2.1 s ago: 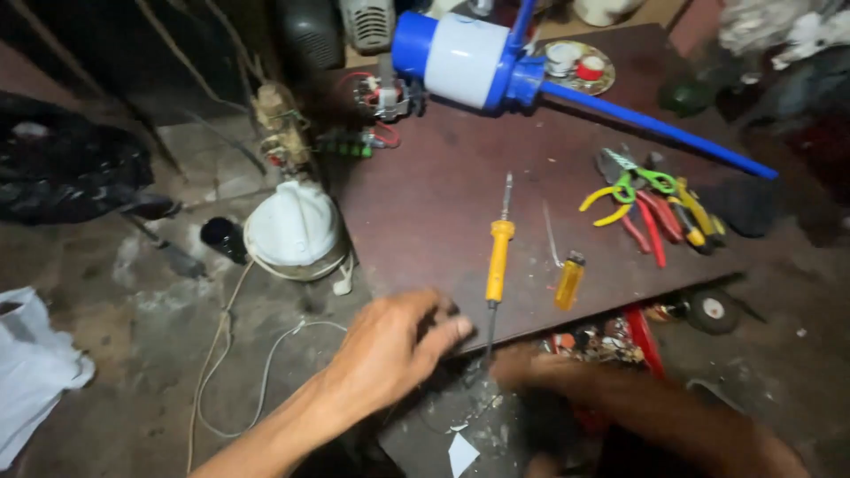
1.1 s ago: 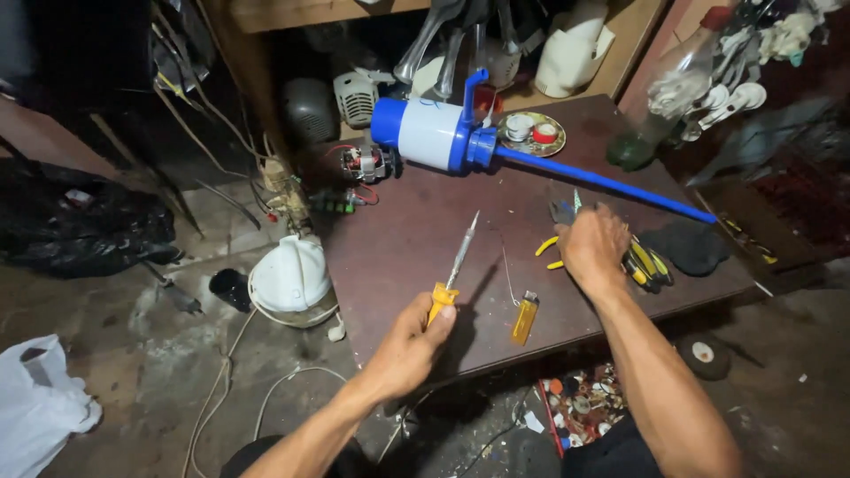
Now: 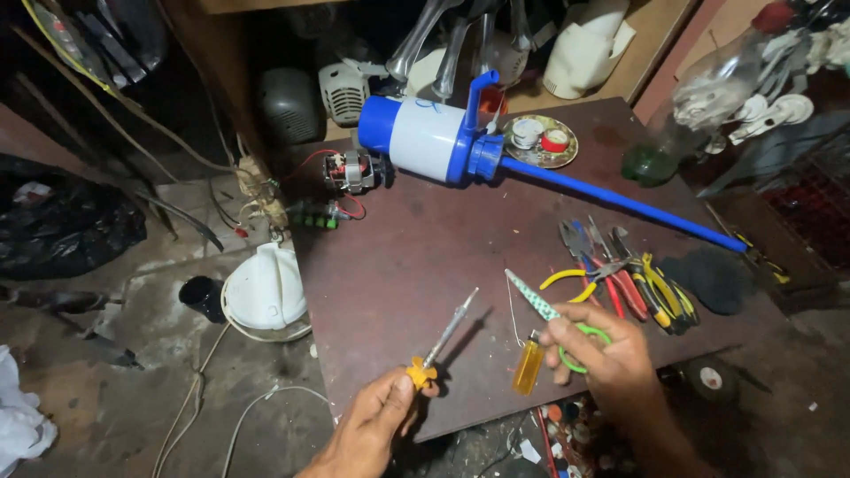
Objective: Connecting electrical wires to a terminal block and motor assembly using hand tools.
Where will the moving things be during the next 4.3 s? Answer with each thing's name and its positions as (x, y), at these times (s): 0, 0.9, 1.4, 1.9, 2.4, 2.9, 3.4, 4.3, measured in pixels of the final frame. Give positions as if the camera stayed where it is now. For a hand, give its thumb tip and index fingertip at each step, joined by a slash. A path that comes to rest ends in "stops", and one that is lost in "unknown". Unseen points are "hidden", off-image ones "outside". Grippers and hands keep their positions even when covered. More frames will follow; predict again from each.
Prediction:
green-handled scissors: (555, 320) (523, 322) (535, 325) (538, 326) (532, 322) (533, 328) (538, 335) (543, 340)
left hand: (406, 377)/(439, 394) (415, 377)/(438, 401) (417, 376)/(431, 406) (412, 375)/(427, 412) (409, 379)/(423, 420) (414, 381)/(424, 417) (426, 388)/(419, 420) (439, 396)/(435, 416)
right hand: (554, 325)/(543, 322) (540, 336)/(523, 314) (538, 326)/(526, 302) (534, 328)/(525, 302) (541, 327)/(530, 304) (545, 328)/(533, 305) (555, 333)/(539, 313) (560, 338)/(547, 314)

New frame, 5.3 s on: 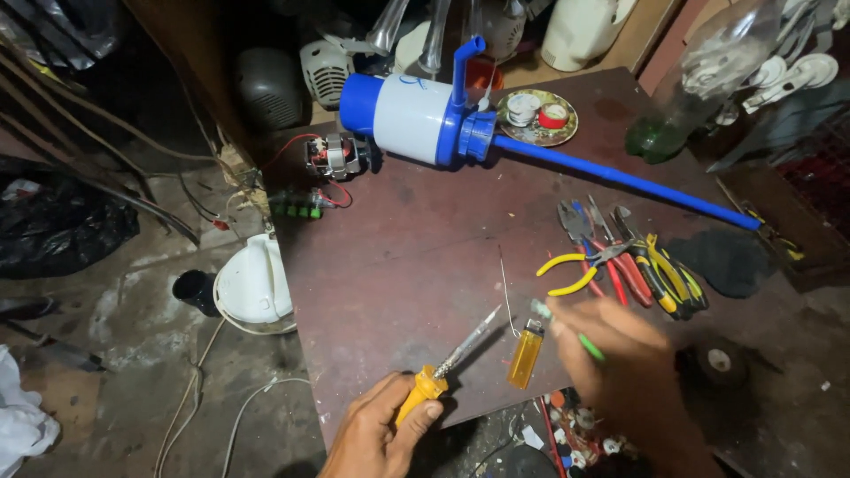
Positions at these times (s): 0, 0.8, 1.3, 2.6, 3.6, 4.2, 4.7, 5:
yellow-handled soldering iron: (432, 381) (421, 383) (418, 393) (414, 403) (416, 395) stops
green-handled scissors: (555, 321) (544, 330) (528, 335) (535, 312) (525, 339) (535, 322) (533, 331) (530, 330)
left hand: (436, 402)/(434, 408) (412, 394)/(425, 423) (402, 395)/(415, 440) (397, 388)/(399, 454) (408, 403)/(419, 439) (412, 404)/(419, 437) (417, 407)/(415, 435) (421, 408)/(431, 421)
right hand: (563, 335)/(547, 309) (551, 333)/(542, 303) (548, 334)/(534, 304) (546, 337)/(531, 313) (546, 344)/(527, 318) (543, 340)/(530, 312) (551, 341)/(537, 311) (550, 345)/(533, 316)

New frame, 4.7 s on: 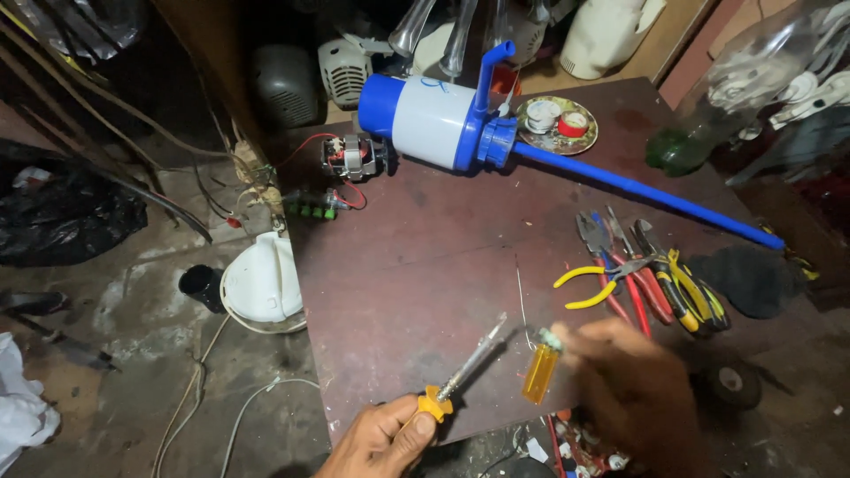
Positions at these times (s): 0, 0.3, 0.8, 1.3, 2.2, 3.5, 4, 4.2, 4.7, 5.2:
green-handled scissors: (555, 343) (552, 342) (566, 327) (568, 338) (555, 342) (558, 338) (544, 344) (545, 352) (548, 343) (567, 328)
left hand: (433, 416)/(428, 444) (436, 417)/(444, 430) (444, 418)/(439, 437) (454, 422)/(449, 432) (443, 419)/(438, 443) (428, 414)/(439, 449) (419, 408)/(435, 447) (418, 413)/(431, 453) (421, 416)/(434, 458) (443, 422)/(431, 444)

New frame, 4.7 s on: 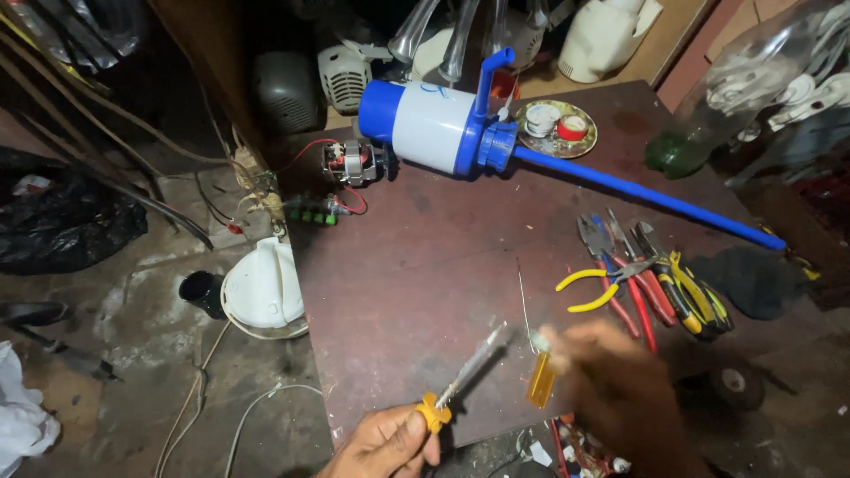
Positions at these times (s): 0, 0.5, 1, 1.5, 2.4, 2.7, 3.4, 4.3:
green-handled scissors: (547, 347) (565, 331) (570, 339) (560, 350) (550, 353) (546, 339) (564, 330) (572, 342)
left hand: (421, 421)/(435, 463) (443, 427)/(432, 449) (451, 430)/(437, 449) (436, 426)/(444, 458) (413, 414)/(431, 462) (406, 404)/(428, 465) (429, 425)/(441, 457) (449, 436)/(452, 447)
right hand: (564, 362)/(547, 329) (576, 365)/(561, 332) (582, 359)/(568, 323) (584, 355)/(571, 320) (572, 355)/(560, 325) (564, 364)/(549, 334) (576, 369)/(563, 334) (589, 372)/(572, 337)

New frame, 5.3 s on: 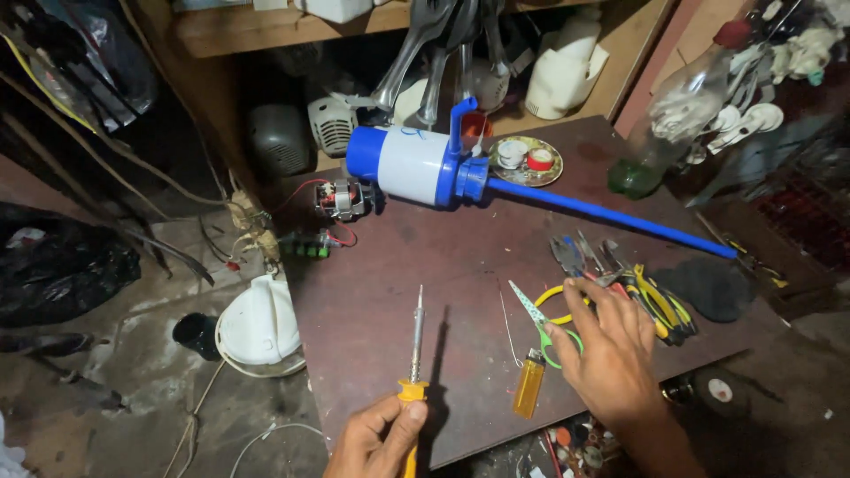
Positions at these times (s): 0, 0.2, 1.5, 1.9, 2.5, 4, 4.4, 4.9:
yellow-handled soldering iron: (413, 390) (424, 377) (408, 369) (408, 369) (408, 369) (524, 328) stops
green-handled scissors: (545, 327) (544, 323) (568, 322) stops
small electric motor with red wires: (343, 198) (343, 198) (343, 198) (343, 198) (343, 198) (343, 198) (343, 198) (360, 198)
left hand: (419, 401)/(437, 417) (442, 405)/(442, 397) unknown
right hand: (549, 333)/(566, 288) (543, 329)/(557, 290) (504, 443)/(485, 447) unknown

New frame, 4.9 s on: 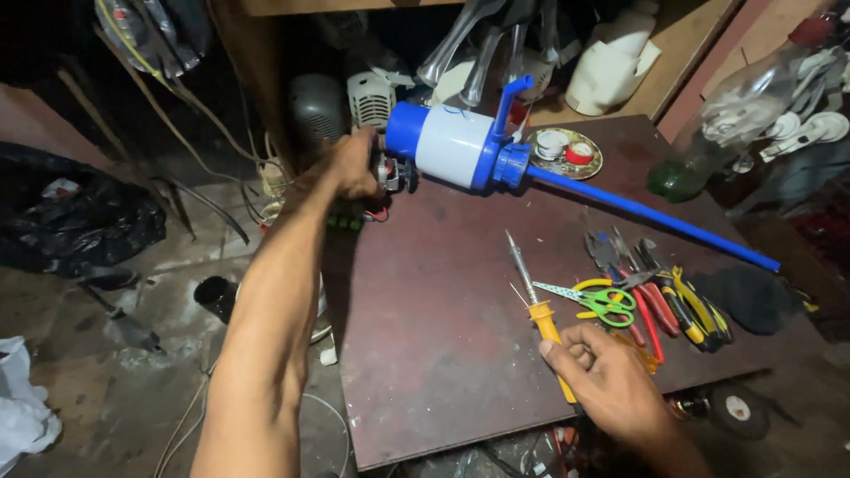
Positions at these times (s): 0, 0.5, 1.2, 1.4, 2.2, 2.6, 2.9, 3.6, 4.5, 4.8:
yellow-handled soldering iron: (542, 313) (533, 318) (552, 317) (550, 317) (557, 324) (561, 322) (558, 322) (548, 332) (543, 337) (543, 339)
small electric motor with red wires: (388, 171) (385, 190) (406, 263) (419, 289) (416, 296) stops
blue and white water pump with long tube: (469, 150) (469, 150) (469, 150) (469, 150) (469, 150) (469, 193) (475, 168) (455, 142) (419, 135) (416, 132)
left hand: (371, 190)/(377, 143) (374, 212)/(361, 157) (381, 291)/(396, 233) (392, 316)/(407, 256) (442, 233)/(462, 160) (477, 215)/(486, 174) (465, 209)/(489, 124) (465, 152)/(481, 133) (426, 145)/(448, 120) (426, 139)/(441, 118)
right hand: (548, 348)/(561, 364) (538, 351)/(551, 367) (557, 347)/(569, 365) (556, 346)/(564, 359) (563, 355)/(574, 375) (572, 352)/(581, 374) (570, 353)/(575, 374) (557, 366)/(569, 386) stops

